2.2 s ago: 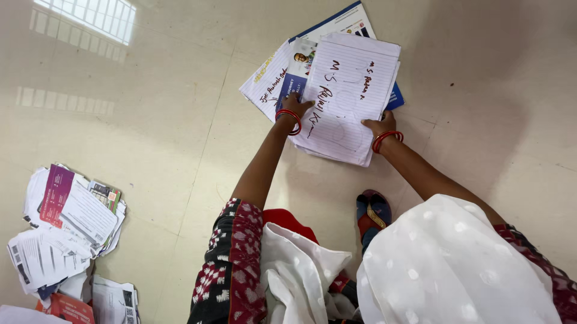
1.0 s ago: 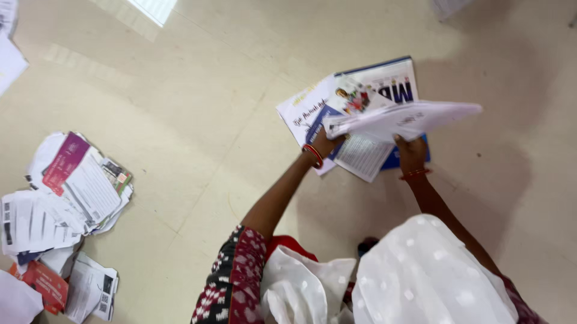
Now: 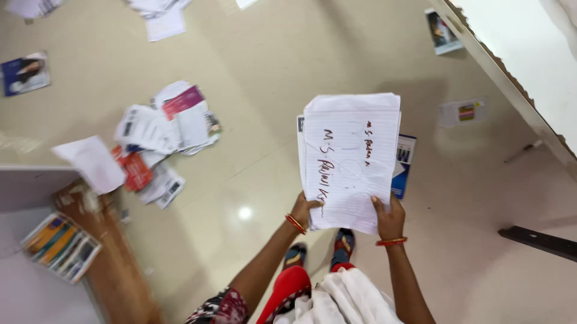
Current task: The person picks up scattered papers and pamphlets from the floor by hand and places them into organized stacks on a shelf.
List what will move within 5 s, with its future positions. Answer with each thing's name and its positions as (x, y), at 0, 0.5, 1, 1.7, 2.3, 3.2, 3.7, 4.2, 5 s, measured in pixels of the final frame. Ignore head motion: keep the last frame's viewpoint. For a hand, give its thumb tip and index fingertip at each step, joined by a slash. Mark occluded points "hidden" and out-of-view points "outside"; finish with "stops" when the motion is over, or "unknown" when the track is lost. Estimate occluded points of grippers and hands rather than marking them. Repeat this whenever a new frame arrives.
stack of lined papers with "M.S." handwriting: (350, 162) (176, 291) outside outside outside outside outside outside outside
left hand: (325, 205)/(326, 186) outside/(208, 296) outside outside outside outside outside outside outside
right hand: (374, 196)/(379, 187) outside/(275, 275) outside outside outside outside outside outside outside

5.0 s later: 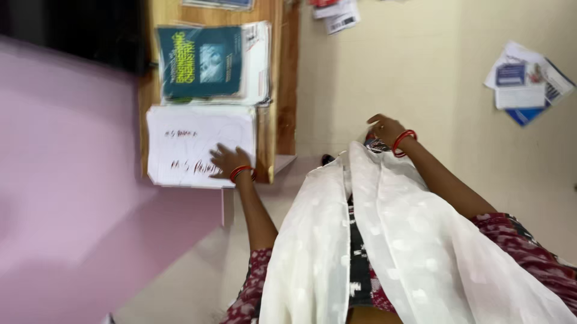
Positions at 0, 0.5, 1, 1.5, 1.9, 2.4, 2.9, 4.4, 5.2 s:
blue and white MBA booklet: (539, 90) (539, 90) (539, 90) (539, 90) (539, 90) (539, 90) (539, 90) (530, 63) (528, 66)
left hand: (237, 147)/(216, 144) (374, 101)/(368, 94) (566, 138)/(557, 131) (561, 177)/(569, 176) outside outside (564, 38)/(570, 37) (499, 72)/(501, 69) (502, 62)/(500, 60)
right hand: (371, 129)/(370, 124) (461, 136)/(460, 131) (567, 114)/(567, 110) outside outside outside (535, 82)/(539, 84) (522, 91)/(538, 90) (520, 95)/(524, 97)

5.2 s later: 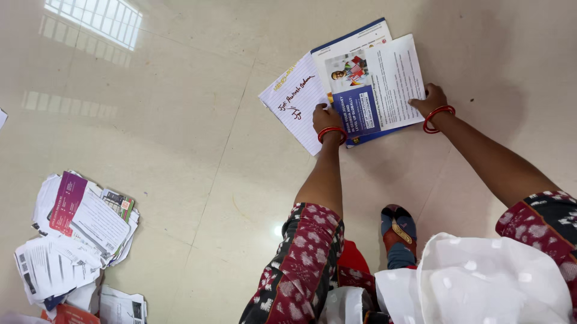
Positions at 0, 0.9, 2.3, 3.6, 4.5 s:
white and navy Georgia flyer: (377, 88) (424, 81) (394, 93) stops
blue and white MBA booklet: (362, 76) (413, 74) (384, 87) stops
lined paper with red and yellow handwriting: (296, 101) (311, 103) (323, 119) (313, 139) (310, 139)
left hand: (328, 107)/(325, 106) (303, 123)/(281, 128) (281, 113)/(288, 115) (293, 133)/(279, 117) (298, 150)/(280, 115)
right hand: (410, 102)/(420, 93) (437, 105)/(440, 94) (361, 132)/(365, 121) (345, 160)/(345, 152) (356, 96)/(336, 96)

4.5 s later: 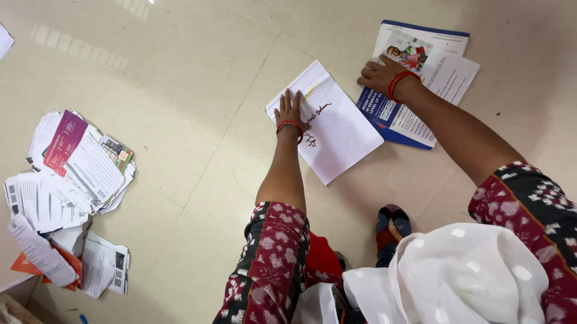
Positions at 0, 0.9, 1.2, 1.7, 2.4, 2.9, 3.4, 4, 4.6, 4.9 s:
white and navy Georgia flyer: (419, 88) (433, 127) (431, 133) (430, 133) (443, 130) (472, 93) (390, 108) (375, 132) (364, 104) (355, 103)
blue and white MBA booklet: (415, 81) (452, 129) (448, 133) (448, 136) (453, 133) (478, 102) (392, 115) (379, 135) (362, 108) (357, 108)
lined paper with red and yellow handwriting: (325, 121) (341, 110) (343, 114) (343, 114) (343, 114) (343, 114) (343, 114) (343, 114) (352, 105) (352, 109)
left hand: (309, 131)/(298, 91) (325, 111)/(318, 101) (348, 115)/(346, 101) (376, 120)/(370, 115) (365, 115)/(367, 115) (332, 127)/(321, 100) (331, 129)/(326, 107) (319, 122)/(306, 100) (313, 107)/(309, 90) (290, 105)/(282, 85)
right hand: (382, 84)/(360, 81) (430, 107)/(448, 87) (431, 112)/(456, 87) (432, 113)/(454, 94) (466, 109)/(466, 95) (522, 77)/(535, 75) (425, 103)/(424, 86) (403, 123)/(402, 113) (392, 101)/(390, 88) (381, 94)/(379, 81)

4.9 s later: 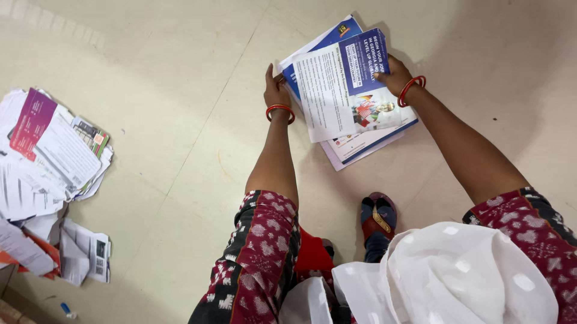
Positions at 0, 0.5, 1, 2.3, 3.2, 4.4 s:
white and navy Georgia flyer: (347, 86) (340, 87) (349, 93) (349, 94) (348, 97) (340, 90)
blue and white MBA booklet: (350, 90) (340, 91) (344, 91) (346, 93) (343, 95) (335, 93)
left hand: (278, 86)/(270, 64) (291, 88)/(281, 81) (289, 87)/(283, 79) (322, 106)/(302, 119) (309, 106)/(297, 115) (309, 100)/(306, 92)
right hand: (375, 76)/(374, 62) (378, 77)/(382, 59) (384, 68)/(379, 50) (389, 95)/(396, 86) (388, 100)/(392, 92) (380, 100)/(387, 94)

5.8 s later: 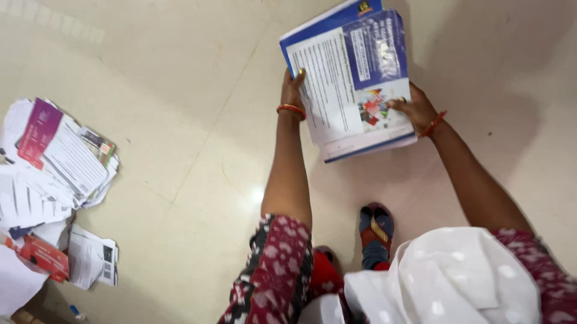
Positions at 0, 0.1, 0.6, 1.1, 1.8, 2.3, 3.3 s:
white and navy Georgia flyer: (353, 79) (362, 72) (364, 40) hidden hidden hidden outside
blue and white MBA booklet: (348, 81) (358, 72) (358, 45) hidden hidden hidden outside
lined paper with red and yellow handwriting: (349, 84) (359, 73) (357, 53) hidden hidden hidden outside
left hand: (304, 73)/(299, 64) (308, 61)/(302, 49) (261, 118)/(261, 82) unknown
right hand: (387, 108)/(388, 88) (401, 98)/(403, 72) (450, 106)/(453, 74) unknown

